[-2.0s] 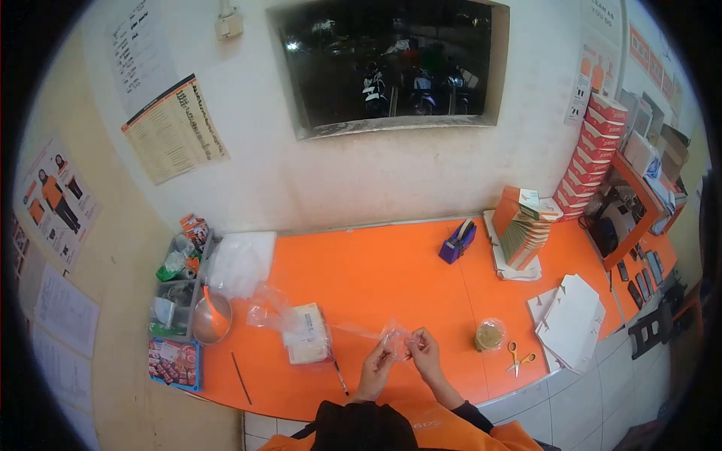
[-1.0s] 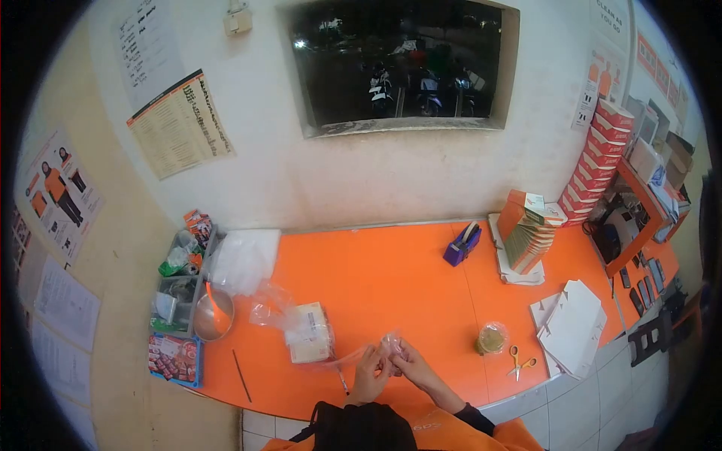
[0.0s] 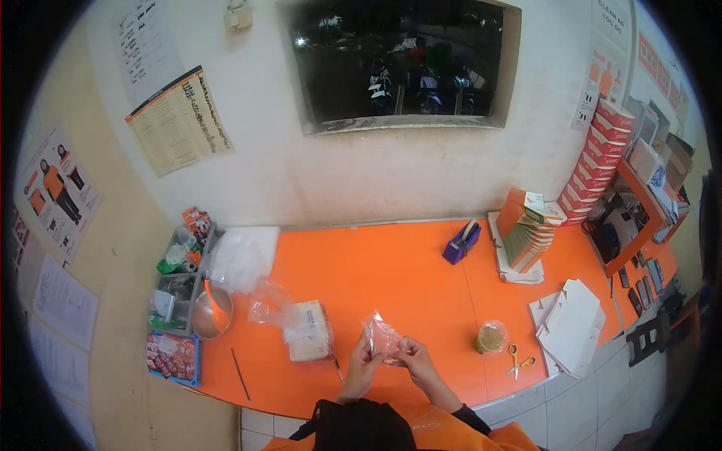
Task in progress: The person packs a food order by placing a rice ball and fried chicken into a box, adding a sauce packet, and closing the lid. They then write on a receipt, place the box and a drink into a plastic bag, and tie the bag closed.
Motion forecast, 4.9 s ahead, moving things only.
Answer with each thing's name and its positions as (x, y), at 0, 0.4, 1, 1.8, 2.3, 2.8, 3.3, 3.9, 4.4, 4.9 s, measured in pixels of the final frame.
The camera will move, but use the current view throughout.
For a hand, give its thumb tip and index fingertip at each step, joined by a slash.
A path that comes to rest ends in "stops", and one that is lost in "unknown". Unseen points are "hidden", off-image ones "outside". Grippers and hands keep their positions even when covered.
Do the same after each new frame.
small clear plastic bag: (382, 338) (392, 347) (391, 337) (419, 316) (422, 322) (405, 354) (354, 324) (388, 363) (387, 367) (407, 363)
plastic cup of yellow-green drink: (491, 337) (491, 337) (491, 337) (491, 337) (491, 337) (491, 337) (487, 340) (408, 358) (398, 363) (407, 363)
left hand: (385, 353)/(374, 323) (386, 363)/(382, 336) (405, 366)/(415, 349) (406, 367)/(404, 358) (396, 356)/(400, 346) (396, 374)/(398, 371) (338, 320)/(338, 319) (390, 347)/(402, 345) (385, 367)/(390, 362) (385, 369)/(388, 363)
right hand: (395, 351)/(392, 342) (405, 343)/(410, 346) (401, 345)/(393, 327) (406, 303)/(418, 285) (408, 309)/(429, 286) (395, 366)/(399, 333) (480, 355)/(487, 321) (414, 366)/(417, 328) (397, 376)/(397, 346) (434, 351)/(431, 351)

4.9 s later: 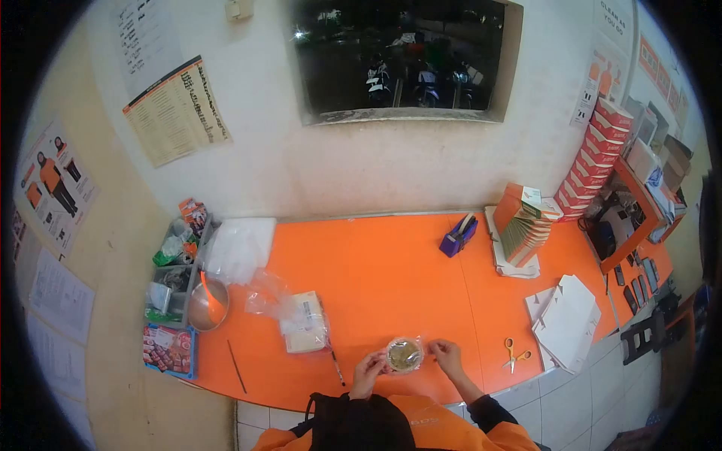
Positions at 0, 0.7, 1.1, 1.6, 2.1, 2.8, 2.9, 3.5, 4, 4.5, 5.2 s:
small clear plastic bag: (404, 355) (403, 355) (405, 353) (403, 353) (401, 343) (377, 334) (375, 336) (383, 332) (383, 331) (386, 338) (393, 359)
plastic cup of yellow-green drink: (404, 355) (402, 357) (404, 354) (404, 357) (403, 344) (374, 332) (371, 335) (380, 327) (379, 324) (382, 327) (391, 361)
left hand: (383, 361)/(385, 355) (394, 364)/(392, 342) (400, 367)/(399, 347) (402, 376)/(402, 351) (382, 364)/(375, 341) (371, 333)/(389, 324) (376, 338)/(391, 331) (370, 339)/(366, 333) (374, 358)/(373, 352) (369, 350)/(364, 346) (390, 338)/(401, 346)
right hand: (431, 343)/(428, 343) (426, 334)/(428, 334) (430, 333)/(428, 332) (415, 365)/(410, 356) (406, 355)/(397, 329) (373, 340)/(379, 313) (370, 341)/(375, 317) (400, 340)/(421, 335) (408, 325)/(407, 327) (412, 326)/(407, 331) (403, 345)/(395, 345)

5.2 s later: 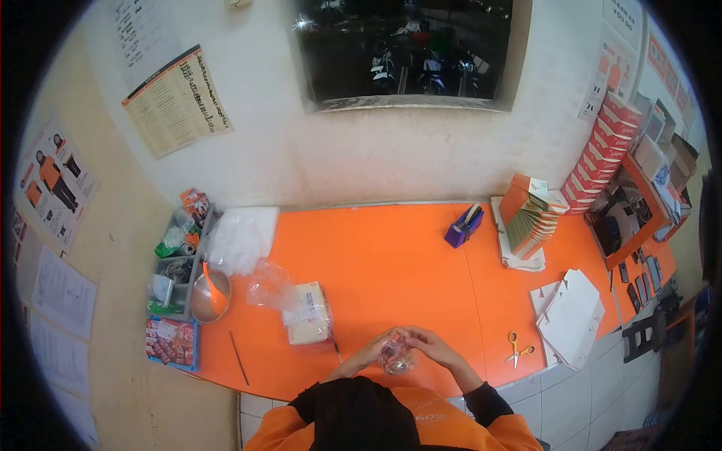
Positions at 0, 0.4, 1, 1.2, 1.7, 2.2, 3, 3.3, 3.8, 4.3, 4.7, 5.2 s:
small clear plastic bag: (396, 353) (388, 355) (397, 361) (394, 365) (397, 355) (395, 354) (394, 352) (395, 352) (396, 347) (399, 343) (358, 301) (291, 333)
plastic cup of yellow-green drink: (397, 360) (397, 360) (397, 360) (397, 360) (397, 360) (397, 360) (397, 360) (397, 360) (392, 347) (385, 349) (341, 303) (291, 334)
left hand: (394, 331)/(404, 339) (381, 322)/(394, 338) (404, 360)/(402, 357) (397, 354)/(400, 355) (396, 363)/(399, 357) (380, 367)/(381, 365) (391, 336)/(388, 336) (376, 347)/(377, 343) (388, 351)/(380, 339) (310, 328)/(295, 312) (281, 282)/(286, 267) (269, 290)/(272, 282)
right hand: (406, 338)/(399, 339) (396, 354)/(397, 348) (395, 354)/(401, 344) (390, 354)/(392, 346) (404, 338)/(399, 341) (420, 324)/(415, 329) (408, 336)/(407, 341) (414, 326)/(418, 334) (404, 332)/(401, 330) (387, 332)/(382, 336) (331, 300)/(343, 271) (290, 279)/(291, 281)

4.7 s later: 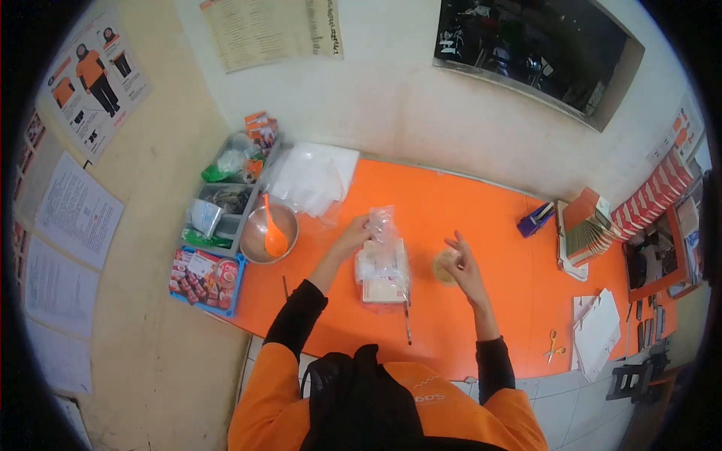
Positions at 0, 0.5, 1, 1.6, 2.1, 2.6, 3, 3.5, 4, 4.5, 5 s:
small clear plastic bag: (444, 267) (357, 289) stops
plastic cup of yellow-green drink: (444, 267) (357, 290) stops
food box in a clear plastic bag: (382, 272) (376, 274) (373, 272) (351, 307) (347, 326) (314, 328) (279, 314) (280, 316) (310, 314) (337, 306) (336, 296)
thin white cable tie: hidden hidden hidden hidden hidden hidden hidden hidden (329, 236) (362, 288) (358, 270)
left hand: (381, 232)/(386, 217) (358, 239)/(362, 230) (360, 245)/(361, 242) (338, 282)/(344, 273) (335, 306)/(340, 288) (326, 316)/(330, 308) (316, 316)/(317, 313) (313, 310)/(320, 308) (325, 276)/(333, 277) (346, 264)/(351, 256) (334, 246)/(337, 236)
right hand: (443, 262)/(456, 234) (390, 231)/(388, 234) (382, 238)/(381, 233) (361, 273)/(357, 268) (345, 304)/(339, 296) (345, 316)/(346, 313) (234, 232)/(236, 232) (228, 226)/(230, 226) (317, 244)/(316, 243) (349, 275)/(346, 276) (343, 259)/(341, 254)

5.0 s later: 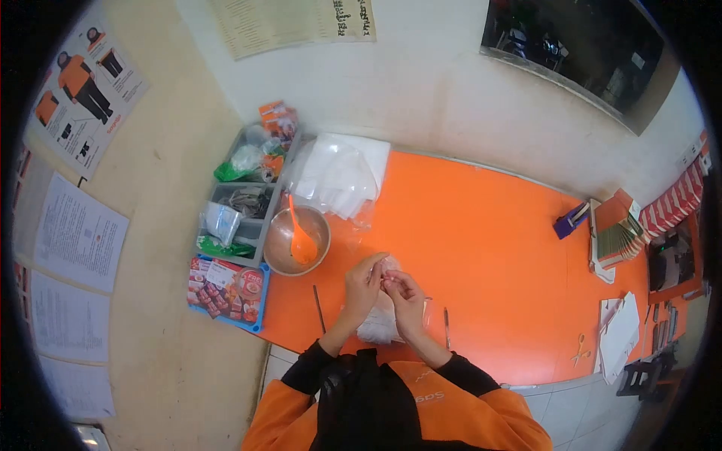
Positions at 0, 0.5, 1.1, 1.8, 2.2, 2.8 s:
food box in a clear plastic bag: (382, 320) (387, 315) (388, 315) (384, 313) (387, 311) (427, 235)
thin white cable tie: (402, 285) (391, 267) (390, 267) (399, 263) (400, 260) (429, 172)
left hand: (379, 264)/(383, 253) (380, 269)/(387, 254) (384, 268)/(389, 255) (388, 270)/(391, 264) (355, 307)/(347, 280) (408, 235)/(402, 207)
right hand: (391, 280)/(388, 273) (397, 267)/(396, 261) (395, 267)/(393, 261) (403, 265)/(405, 258) (429, 333)/(439, 311) (451, 249)/(460, 248)

